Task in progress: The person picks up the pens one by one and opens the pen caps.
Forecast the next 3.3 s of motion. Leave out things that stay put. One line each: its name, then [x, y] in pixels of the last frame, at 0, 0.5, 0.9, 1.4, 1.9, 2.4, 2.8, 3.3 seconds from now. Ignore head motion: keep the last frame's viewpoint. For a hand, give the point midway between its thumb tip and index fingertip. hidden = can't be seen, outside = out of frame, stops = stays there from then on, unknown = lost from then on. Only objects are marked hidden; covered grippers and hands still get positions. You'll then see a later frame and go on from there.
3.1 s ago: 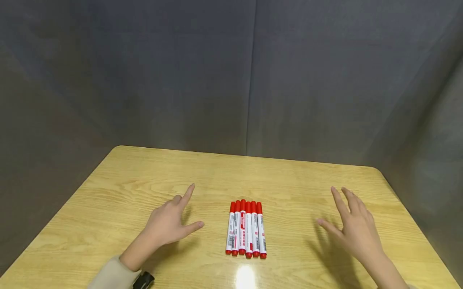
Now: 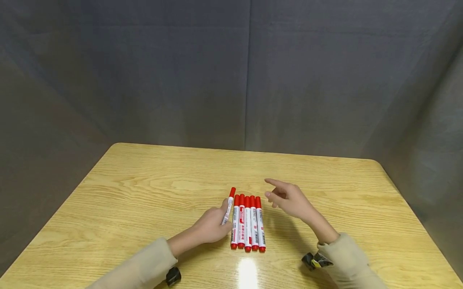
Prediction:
white marker pen: [228, 210] [233, 204] [237, 202] [241, 198] [243, 200] [242, 199] [243, 200] [245, 194]
red marker cap: [232, 192] [239, 184] [243, 179] [250, 173] [254, 173] [253, 172] [255, 175] [258, 170]
left hand: [230, 206] [235, 201] [238, 197] [242, 193] [247, 194] [245, 192] [245, 193] [247, 189]
right hand: [264, 185] [261, 177] [258, 172] [251, 168] [249, 168] [248, 168] [251, 170] [255, 165]

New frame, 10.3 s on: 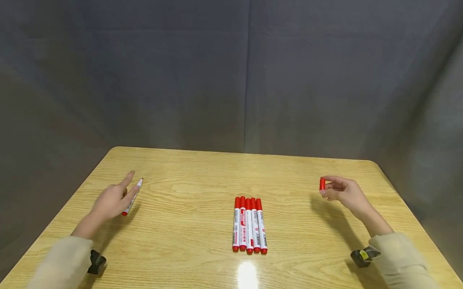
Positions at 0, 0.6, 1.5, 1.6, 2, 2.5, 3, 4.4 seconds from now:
red marker cap: [323, 184] [322, 187] [318, 193] [317, 192] [317, 194] [313, 194] stops
left hand: [144, 177] [157, 178] [173, 184] [174, 184] [186, 187] [199, 192] [214, 199] [237, 220]
right hand: [318, 182] [317, 184] [315, 189] [315, 190] [315, 192] [319, 186] [313, 184] [293, 179]

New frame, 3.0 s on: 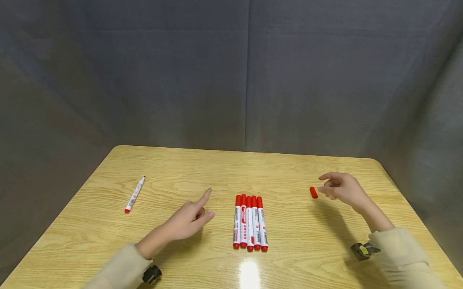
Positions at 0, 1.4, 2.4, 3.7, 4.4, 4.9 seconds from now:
white marker pen: [237, 224] [237, 224] [234, 217] [239, 207] [244, 207] [244, 206]
red marker cap: [238, 201] [238, 201] [238, 199] [247, 182] [252, 181] [254, 177]
left hand: [215, 197] [238, 218] [236, 213] [240, 203] [245, 204] [248, 201]
right hand: [314, 182] [294, 177] [270, 182] [256, 177] [248, 177] [249, 173]

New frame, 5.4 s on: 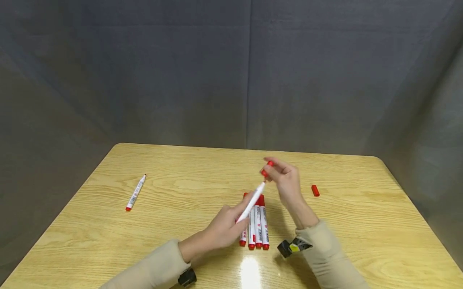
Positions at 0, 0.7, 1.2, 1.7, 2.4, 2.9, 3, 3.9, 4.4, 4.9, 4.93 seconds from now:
white marker pen: [251, 203] [237, 207] [213, 197] [187, 186] [162, 182] [152, 182] [149, 182] [133, 185] stops
red marker cap: [268, 168] [291, 165] [292, 165] [294, 168] [298, 170] [301, 171] [301, 172] [304, 173] [306, 172] [310, 173] [311, 174]
left hand: [252, 204] [239, 203] [217, 193] [192, 183] [170, 179] [159, 179] [156, 178] [141, 184] stops
right hand: [264, 161] [287, 159] [287, 163] [289, 167] [293, 169] [295, 169] [296, 170] [298, 170] [300, 170] [305, 172] [305, 172]

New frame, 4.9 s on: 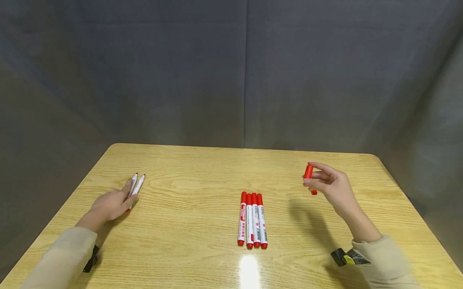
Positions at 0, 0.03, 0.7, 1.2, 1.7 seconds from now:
red marker cap: [308, 172] [309, 172] [316, 177] [319, 179] [319, 181]
left hand: [142, 185] [141, 184] [149, 177] [159, 177] [169, 178]
right hand: [302, 171] [303, 171] [310, 175] [314, 177] [313, 179]

